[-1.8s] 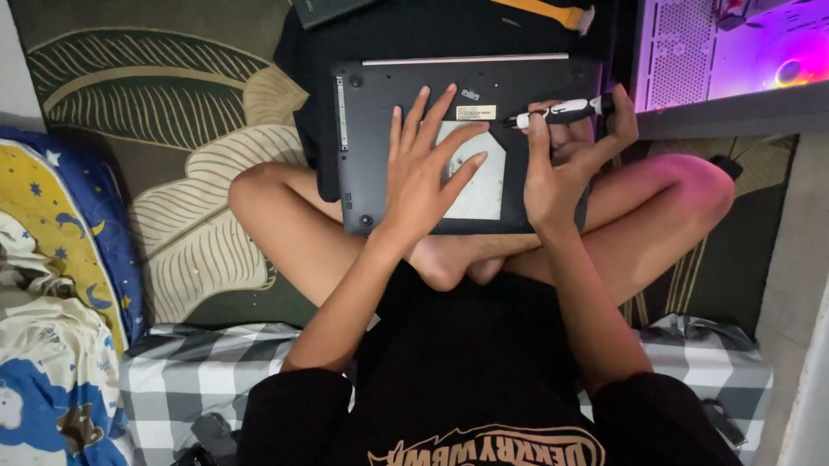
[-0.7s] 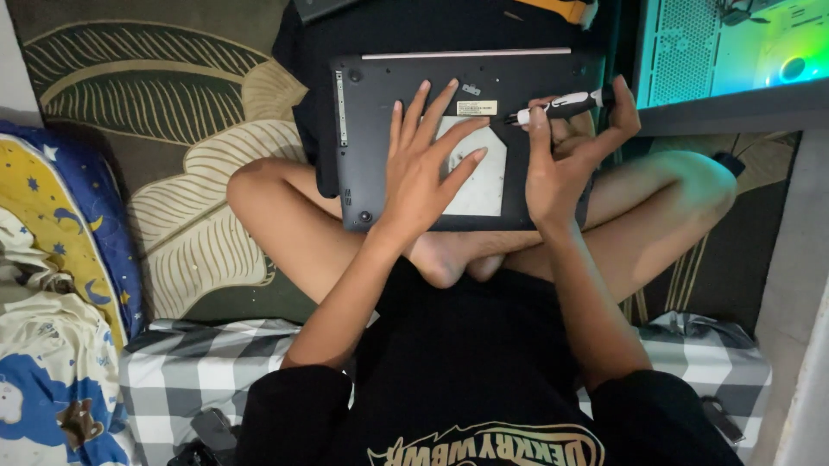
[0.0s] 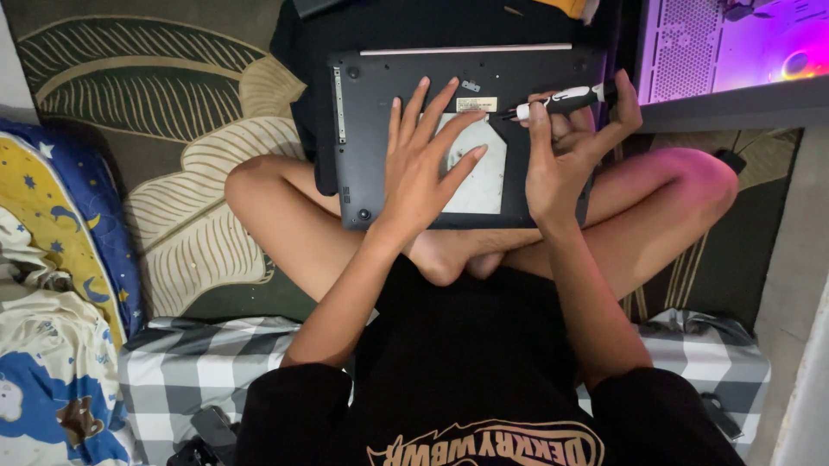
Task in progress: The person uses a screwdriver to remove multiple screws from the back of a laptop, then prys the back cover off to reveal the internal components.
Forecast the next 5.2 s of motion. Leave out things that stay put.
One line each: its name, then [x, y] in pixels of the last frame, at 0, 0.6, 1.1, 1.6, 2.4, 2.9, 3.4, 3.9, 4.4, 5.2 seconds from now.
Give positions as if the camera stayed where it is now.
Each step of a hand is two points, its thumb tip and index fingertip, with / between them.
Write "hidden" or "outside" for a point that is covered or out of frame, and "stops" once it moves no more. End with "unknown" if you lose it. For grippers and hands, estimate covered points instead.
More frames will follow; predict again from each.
black and white screwdriver: [561, 102] [552, 109] [519, 112] [528, 100] [517, 114] [521, 112] [522, 108] [519, 113] [520, 113] [526, 134]
left hand: [484, 152]/[482, 115] [485, 151]/[482, 114] [470, 153]/[438, 90] [448, 141]/[421, 108] [448, 142]/[429, 92] [450, 141]/[431, 92] [451, 140]/[432, 91] [452, 140]/[433, 90] [450, 140]/[431, 90] [443, 176]/[405, 132]
right hand: [537, 112]/[620, 78] [531, 120]/[612, 94] [509, 127]/[542, 95] [517, 116]/[561, 65] [507, 124]/[544, 83] [506, 125]/[555, 84] [518, 120]/[548, 73] [515, 126]/[537, 97] [508, 123]/[537, 92] [503, 148]/[530, 104]

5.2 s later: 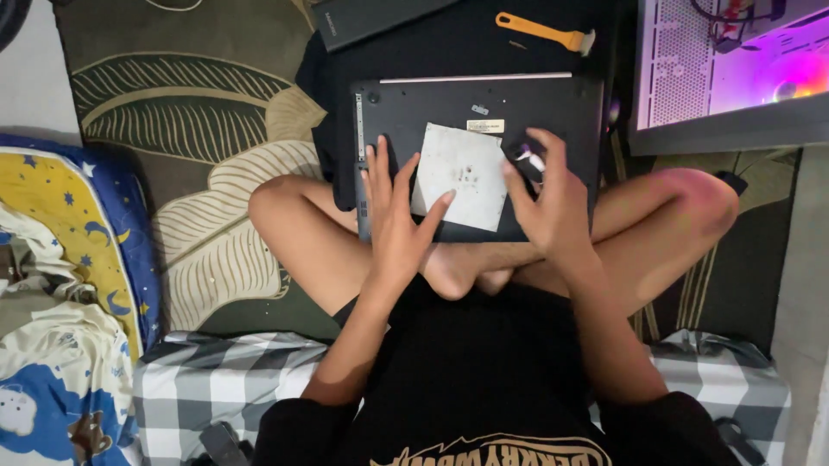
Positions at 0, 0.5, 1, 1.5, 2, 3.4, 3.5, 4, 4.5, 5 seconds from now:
black and white screwdriver: [528, 158] [525, 172] [548, 202] [545, 206] [545, 206] [574, 87] [570, 86] [575, 111] [579, 197] [578, 205]
silver optical drive caddy: [462, 176] [467, 185] [454, 208] [465, 223] [466, 223] [432, 178] [433, 176] [436, 170] stops
left hand: [453, 195]/[418, 156] [452, 197]/[433, 155] [452, 212]/[420, 198] [446, 203]/[442, 208] [445, 201]/[444, 199] [426, 170]/[390, 124] [432, 178]/[382, 125] [440, 179]/[406, 128] [478, 211]/[477, 191] [475, 217]/[479, 206]
right hand: [507, 170]/[532, 131] [493, 180]/[502, 158] [521, 205]/[508, 194] [513, 217]/[518, 221] [516, 214]/[522, 224] [555, 87]/[623, 57] [548, 88]/[618, 56] [554, 113]/[638, 79] [552, 199]/[646, 167] [545, 212]/[639, 180]

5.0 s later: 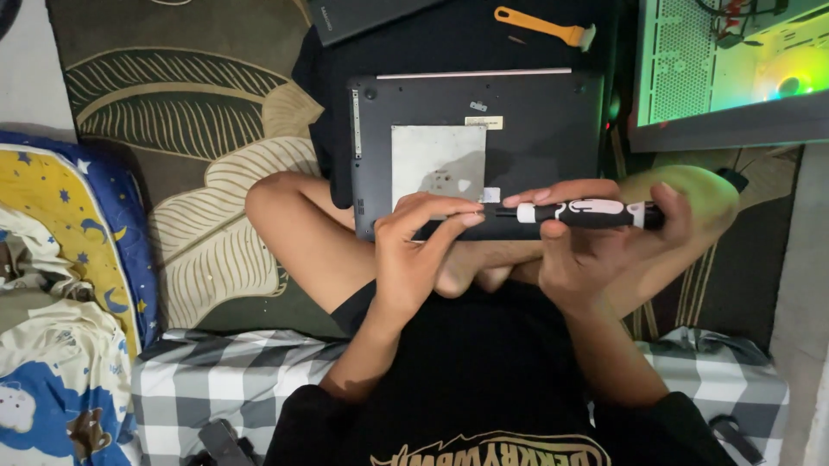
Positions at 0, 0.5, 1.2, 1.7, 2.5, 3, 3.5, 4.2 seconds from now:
black and white screwdriver: [580, 214] [576, 230] [565, 228] [558, 191] [569, 123] [544, 142] [527, 150] [498, 148]
silver optical drive caddy: [438, 170] [438, 170] [438, 170] [438, 170] [423, 149] stops
left hand: [474, 222]/[478, 211] [471, 224]/[475, 217] [472, 225]/[479, 221] [464, 219]/[469, 207] [407, 145]/[410, 92] [471, 134]/[416, 89] stops
right hand: [546, 218]/[645, 189] [563, 227]/[654, 211] [528, 226]/[623, 198] [527, 202]/[630, 146] [544, 132]/[630, 98] [518, 158]/[586, 124] [504, 157]/[559, 133] [478, 171]/[496, 134]

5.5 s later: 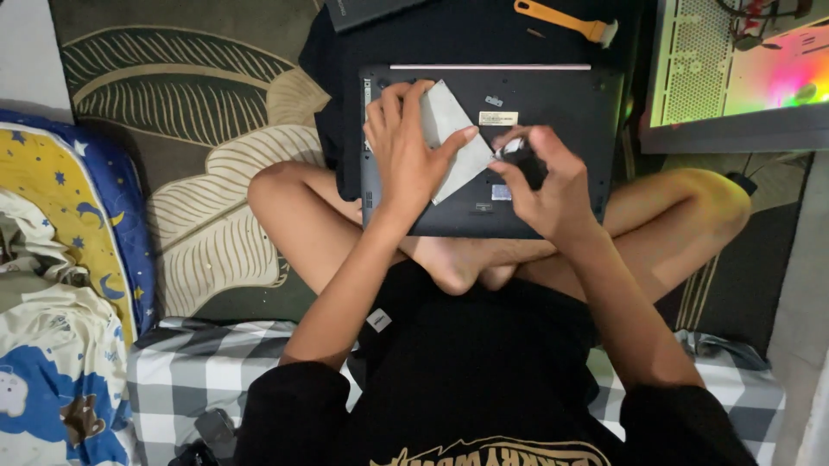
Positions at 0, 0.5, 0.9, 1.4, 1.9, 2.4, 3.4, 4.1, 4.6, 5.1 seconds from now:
black and white screwdriver: [516, 149] [514, 152] [521, 151] [509, 152] [514, 153] [516, 145] [533, 135] [599, 118] stops
left hand: [477, 130]/[430, 85] [480, 131]/[431, 85] [480, 131]/[432, 85] [477, 130]/[430, 85] [479, 130]/[430, 84] [476, 130]/[428, 83] [477, 129]/[425, 81] [522, 193]/[514, 183] unknown
right hand: [496, 168]/[505, 146] [490, 163]/[512, 150] [502, 163]/[545, 126] [507, 163]/[507, 146] [496, 164]/[518, 132] [511, 162]/[533, 117] [507, 151]/[553, 129] [571, 127]/[665, 94] [572, 124]/[655, 82] [575, 132]/[655, 81]

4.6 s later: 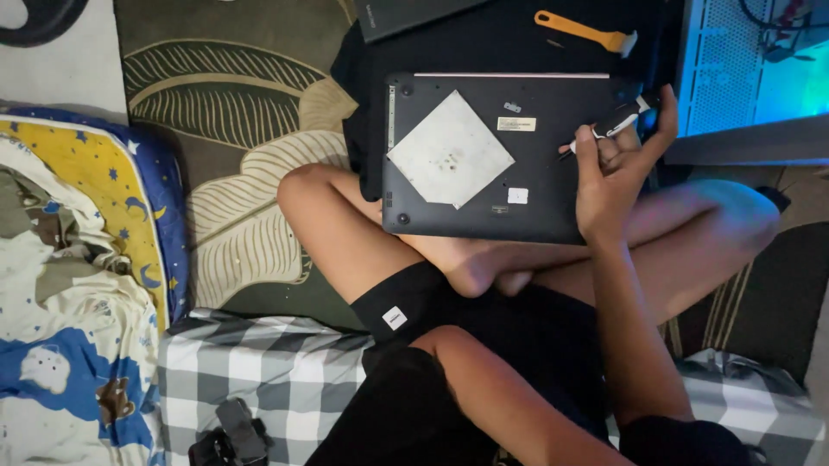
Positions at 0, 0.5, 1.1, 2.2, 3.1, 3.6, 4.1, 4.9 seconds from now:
black and white screwdriver: [611, 124] [617, 127] [521, 122] [560, 175] [637, 185] [605, 201] [554, 202] [551, 207]
silver optical drive caddy: [451, 150] [451, 150] [455, 157] [482, 174] [490, 183] [515, 191] [512, 197] [507, 199]
right hand: [586, 135]/[671, 95] [590, 144]/[672, 94] [514, 132]/[516, 110] [526, 159]/[534, 168] [598, 178]/[616, 148] [532, 197]/[553, 189] [518, 195]/[525, 182] [530, 196]/[526, 187]

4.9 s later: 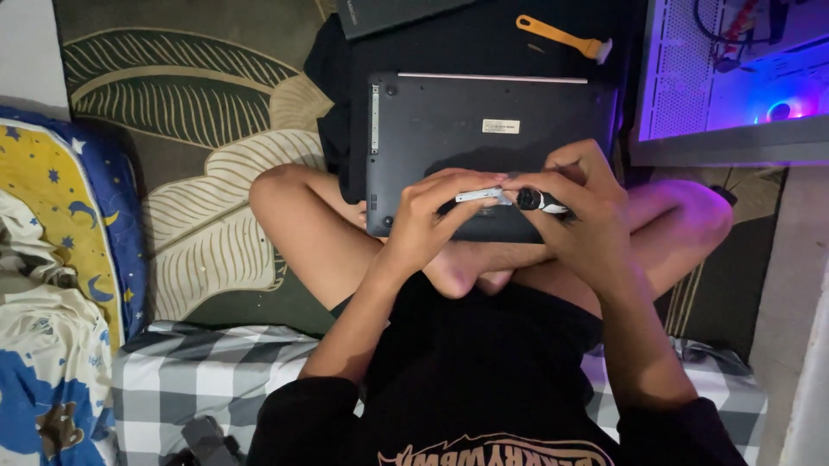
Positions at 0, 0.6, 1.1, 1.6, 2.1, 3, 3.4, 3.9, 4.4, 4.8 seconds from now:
black and white screwdriver: [539, 201] [536, 200] [536, 200] [540, 200] [537, 201] [608, 180] [599, 108] [582, 114] [611, 123] [608, 195]
right hand: [518, 191]/[514, 182] [515, 191]/[510, 179] [512, 190]/[508, 178] [516, 189]/[510, 180] [514, 190]/[508, 179] [562, 172]/[568, 164] [609, 99]/[587, 93] [584, 108]/[570, 108] [639, 118]/[604, 109] [607, 187]/[594, 180]

